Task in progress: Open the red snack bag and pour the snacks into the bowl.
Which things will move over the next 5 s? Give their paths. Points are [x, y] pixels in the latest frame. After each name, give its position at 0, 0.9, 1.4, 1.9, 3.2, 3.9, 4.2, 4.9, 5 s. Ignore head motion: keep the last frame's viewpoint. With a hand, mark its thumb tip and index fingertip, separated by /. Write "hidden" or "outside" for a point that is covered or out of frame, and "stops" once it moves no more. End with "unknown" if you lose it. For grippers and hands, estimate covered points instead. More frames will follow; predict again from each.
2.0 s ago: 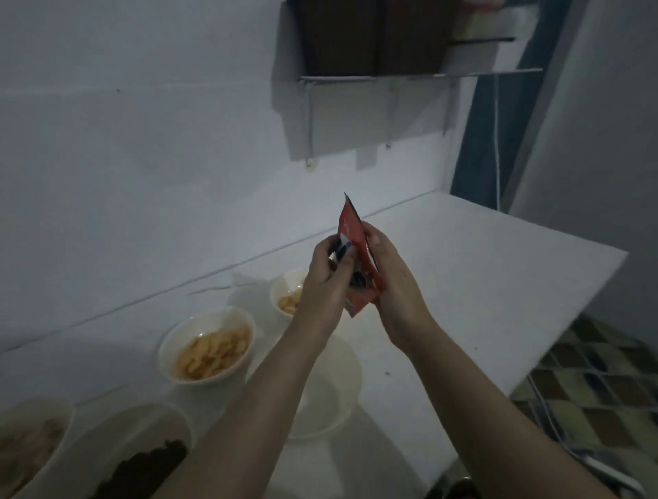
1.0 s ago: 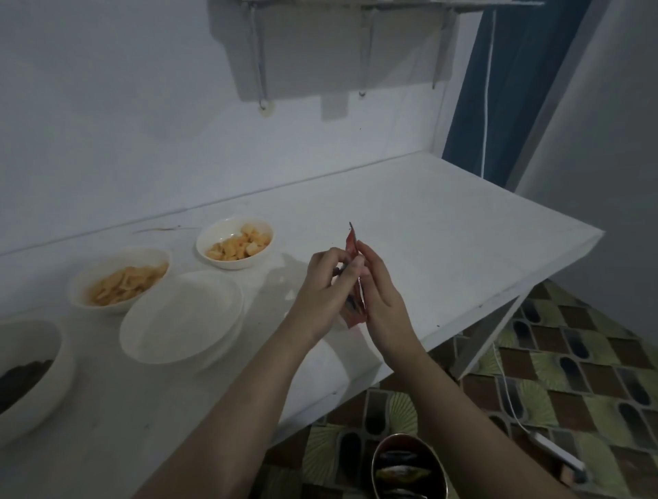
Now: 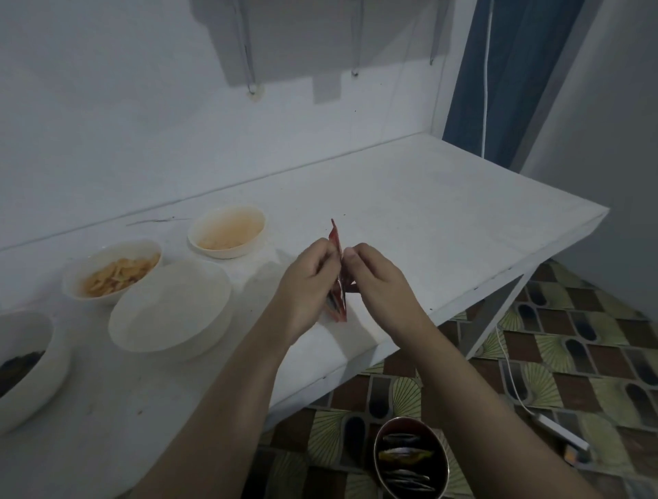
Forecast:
red Nips snack bag: [338, 273] [348, 286] [343, 279] [334, 276] [89, 230] [72, 240] [88, 249] [98, 260] [98, 259]
left hand: [341, 252]/[342, 270] [351, 267]/[355, 283] [340, 264]/[339, 279] [319, 262]/[315, 279] [41, 212]/[93, 226] [15, 206]/[59, 218] [28, 204]/[65, 218] [34, 206]/[63, 222] [35, 202]/[63, 219]
right hand: [348, 250]/[344, 274] [353, 264]/[354, 287] [352, 266]/[357, 283] [359, 257]/[365, 273] [111, 202]/[122, 219] [87, 253]/[100, 263] [117, 221]/[127, 209] [148, 240]/[147, 244] [150, 242]/[150, 244]

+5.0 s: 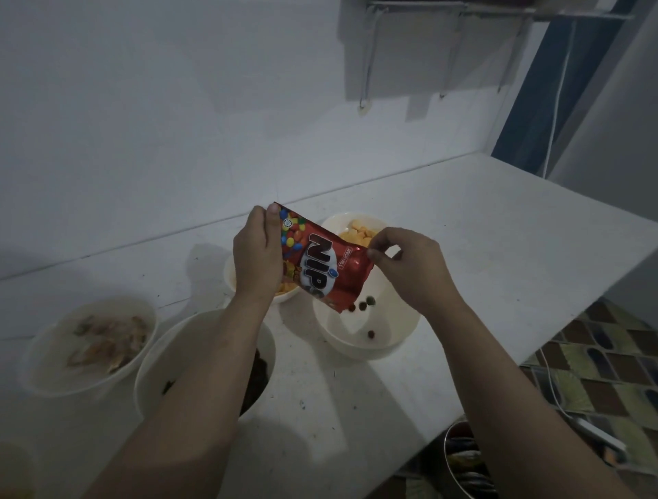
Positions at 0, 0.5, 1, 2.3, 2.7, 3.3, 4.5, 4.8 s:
red Nips snack bag: [320, 260] [326, 264] [330, 265] [342, 265] [338, 264] [349, 268] [403, 242] [394, 249]
left hand: [273, 204]/[277, 222] [281, 209]/[282, 229] [285, 207]/[288, 227] [298, 209]/[298, 227] [296, 204]/[296, 221] [335, 214]/[325, 224] [370, 281]/[365, 265] [370, 236]/[361, 223]
right hand: [373, 246]/[371, 249] [376, 256]/[375, 257] [383, 253]/[379, 256] [395, 261]/[393, 264] [392, 262]/[387, 264] [358, 216]/[340, 218] [430, 204]/[424, 206] [412, 209]/[404, 211]

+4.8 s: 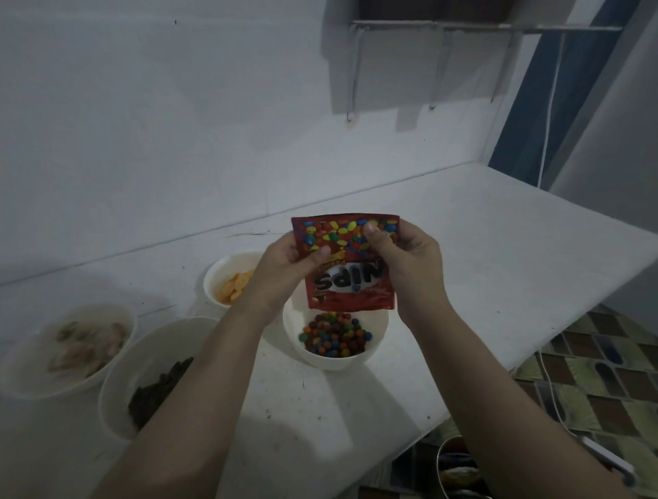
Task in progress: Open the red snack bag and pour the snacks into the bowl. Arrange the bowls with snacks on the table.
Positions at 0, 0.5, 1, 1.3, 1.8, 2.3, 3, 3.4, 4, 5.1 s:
red Nips snack bag: [347, 261] [321, 259] [488, 265] [653, 342] [596, 459] [488, 496] [500, 483] hidden hidden hidden
small white bowl of wrapped candies: [70, 351] [70, 351] [70, 351] [70, 351] [70, 351] [70, 351] [70, 351] [70, 351] [70, 351] [79, 341]
left hand: [331, 248]/[326, 235] [300, 236]/[301, 231] [427, 280]/[416, 261] [556, 336]/[547, 321] [534, 435]/[532, 427] [469, 456]/[467, 448] [491, 464]/[482, 447] [584, 427]/[590, 412] [236, 389]/[247, 370] outside
right hand: [370, 222]/[365, 224] [334, 292]/[337, 282] [494, 305]/[517, 288] [640, 381]/outside [601, 486]/[618, 473] outside/[502, 498] [511, 474]/[518, 468] [618, 441]/[615, 427] [352, 330]/[336, 326] [51, 380]/[42, 378]

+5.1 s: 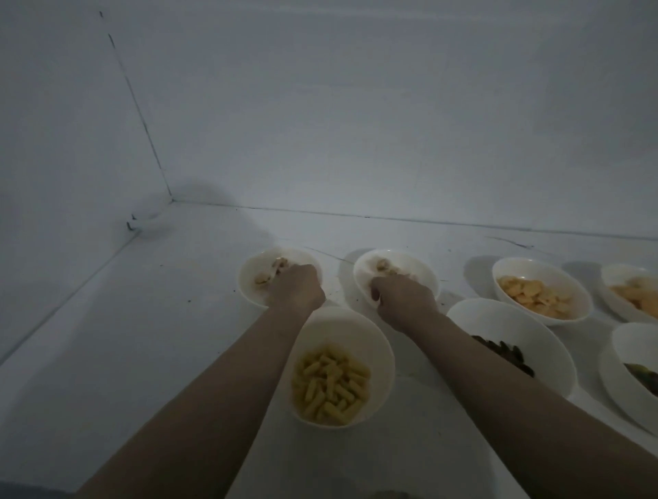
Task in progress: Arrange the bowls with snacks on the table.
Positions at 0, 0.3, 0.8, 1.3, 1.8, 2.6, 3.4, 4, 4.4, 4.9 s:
large white bowl for colorful candies: [637, 376] [637, 376] [637, 376] [637, 376] [637, 376] [637, 376] [637, 376] [637, 376] [642, 325] [628, 320]
large white bowl of dark snacks: [509, 350] [509, 350] [509, 350] [509, 350] [509, 350] [509, 350] [509, 350] [509, 350] [509, 310] [521, 302]
small white bowl of orange crackers: [541, 291] [541, 291] [541, 291] [541, 291] [541, 291] [529, 278] [524, 249] [519, 252] stops
small white bowl of orange puffs: [634, 294] [634, 294] [634, 294] [634, 294] [634, 294] [624, 288] [605, 257] stops
small white bowl of wrapped candies: [396, 278] [402, 256] [426, 238] stops
small white bowl of wrapped candies: [279, 276] [308, 252] [343, 230] stops
left hand: [306, 290]/[311, 291] [320, 272]/[333, 270] [349, 248]/[365, 247] [385, 246]/[395, 236] [550, 261]/[556, 254] [564, 301]/[571, 298] [562, 272]/[560, 260] [580, 383]/[548, 358] [542, 345]/[540, 337] [550, 336]/[540, 309]
right hand: [387, 298]/[376, 294] [394, 270]/[383, 266] [422, 250]/[413, 247] [436, 249]/[432, 242] [576, 269]/[568, 269] [647, 312]/[632, 309] [628, 274]/[614, 263] [635, 383]/[627, 371] [652, 360]/[616, 339] [608, 344]/[586, 319]

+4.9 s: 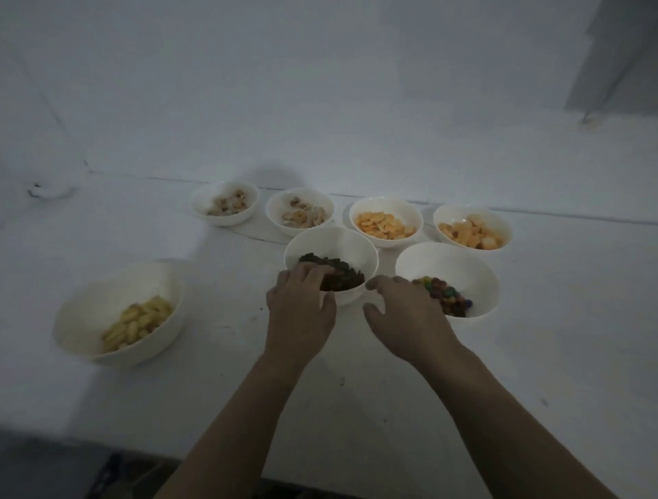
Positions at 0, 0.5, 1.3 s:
large white bowl of yellow sticks: [125, 314] [128, 306] [224, 241]
left hand: [328, 292]/[328, 268] [187, 322]/[173, 312] [233, 269]/[248, 265]
right hand: [363, 299]/[364, 278] [245, 293]/[249, 269] [289, 274]/[289, 269]

